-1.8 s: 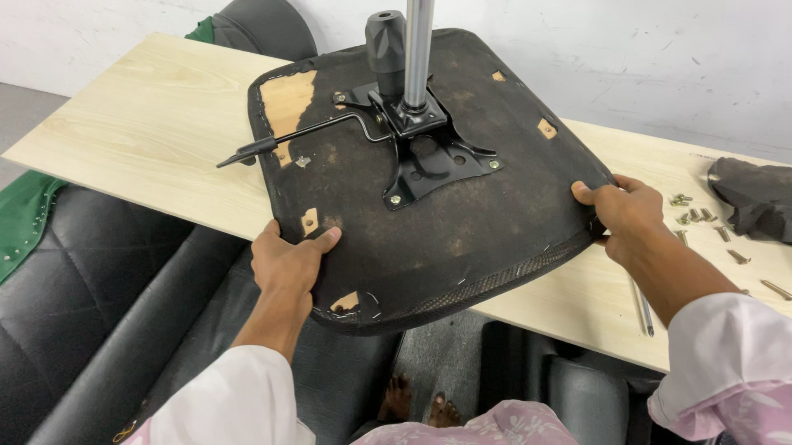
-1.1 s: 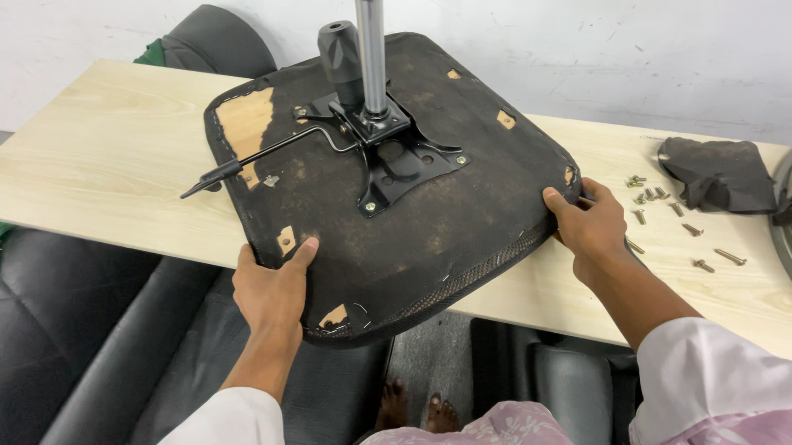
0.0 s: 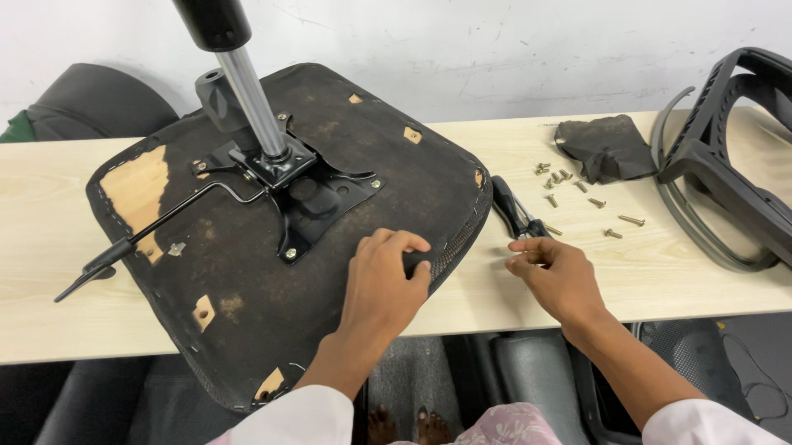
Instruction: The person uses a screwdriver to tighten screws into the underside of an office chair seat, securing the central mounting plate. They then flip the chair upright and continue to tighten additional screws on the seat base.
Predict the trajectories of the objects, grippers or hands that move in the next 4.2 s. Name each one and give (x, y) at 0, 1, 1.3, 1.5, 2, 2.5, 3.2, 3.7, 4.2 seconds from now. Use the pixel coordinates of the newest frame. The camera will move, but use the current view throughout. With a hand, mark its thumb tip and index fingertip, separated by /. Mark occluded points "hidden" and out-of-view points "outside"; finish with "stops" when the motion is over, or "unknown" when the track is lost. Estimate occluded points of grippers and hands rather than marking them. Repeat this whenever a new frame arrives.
small brass-colored screw: (553, 230) (553, 230) (558, 223) (563, 212) (501, 189) (471, 202) (450, 211) (425, 234) (407, 241)
screwdriver with thick black handle: (533, 227) (533, 227) (533, 227) (533, 227) hidden hidden (541, 233) (546, 226) (515, 213)
left hand: (425, 265)/(423, 251) (493, 248)/(503, 244) (495, 252)/(504, 243) (497, 246)/(504, 234) (497, 209)/(492, 198) (477, 205)/(474, 205) (465, 213)/(464, 209) (453, 226)/(453, 217) (436, 229)/(436, 222)
right hand: (513, 264)/(513, 254) (569, 238)/(571, 228) (563, 240)/(561, 233) (568, 229)/(568, 229) (506, 207)/(503, 201) (486, 219)/(485, 216) (531, 249)/(554, 229) (558, 237)/(566, 230) (542, 218)/(525, 212)

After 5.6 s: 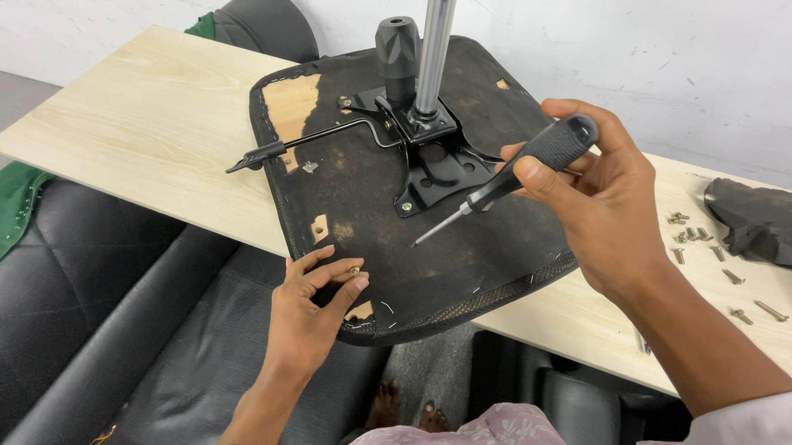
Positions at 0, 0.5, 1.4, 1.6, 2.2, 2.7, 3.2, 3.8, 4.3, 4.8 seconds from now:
small brass-colored screw: (355, 269) (357, 278) (358, 304) (361, 304) (362, 310) stops
screwdriver with thick black handle: (510, 178) (443, 184) (391, 212) (381, 225) (371, 227) (351, 233) (360, 233) (328, 244) (341, 248) (350, 249)
left hand: (365, 284)/(362, 271) (367, 287)/(364, 270) (366, 316)/(370, 293) (371, 318)/(372, 301) (370, 322)/(375, 308) (374, 325)/(377, 309) (387, 323)/(378, 298) (382, 316)/(371, 303) stops
right hand: (525, 167)/(544, 111) (452, 171)/(470, 80) (379, 227)/(372, 123) (371, 255)/(352, 158) (360, 252)/(343, 166) (347, 263)/(325, 182) (385, 229)/(340, 168) (338, 252)/(313, 201) (344, 271)/(328, 223) (352, 254)/(336, 203)

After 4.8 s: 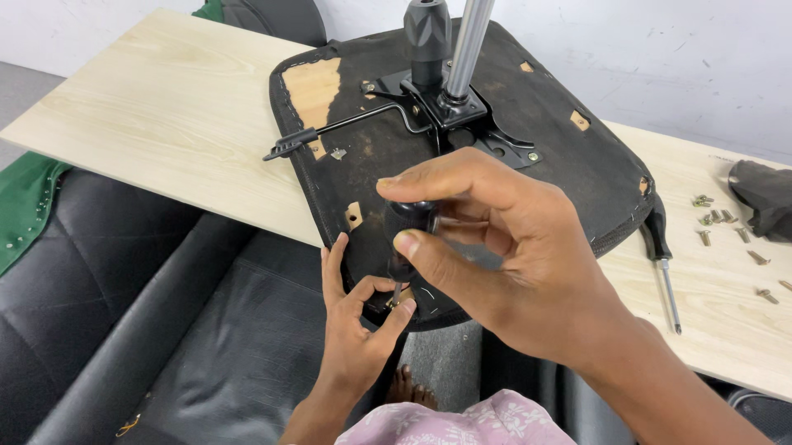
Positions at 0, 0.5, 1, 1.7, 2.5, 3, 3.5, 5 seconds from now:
left hand: (411, 307)/(402, 296) (411, 311)/(408, 302) (414, 311)/(407, 305) (414, 313)/(405, 306) (414, 312)/(406, 304) (410, 316)/(401, 310) (415, 301)/(395, 287) (417, 290)/(406, 265)
right hand: (410, 243)/(393, 190) (403, 236)/(390, 178) (403, 229)/(390, 178) (391, 240)/(381, 189) (390, 244)/(381, 193) (414, 241)/(401, 195) (404, 252)/(390, 207) (415, 231)/(388, 184)

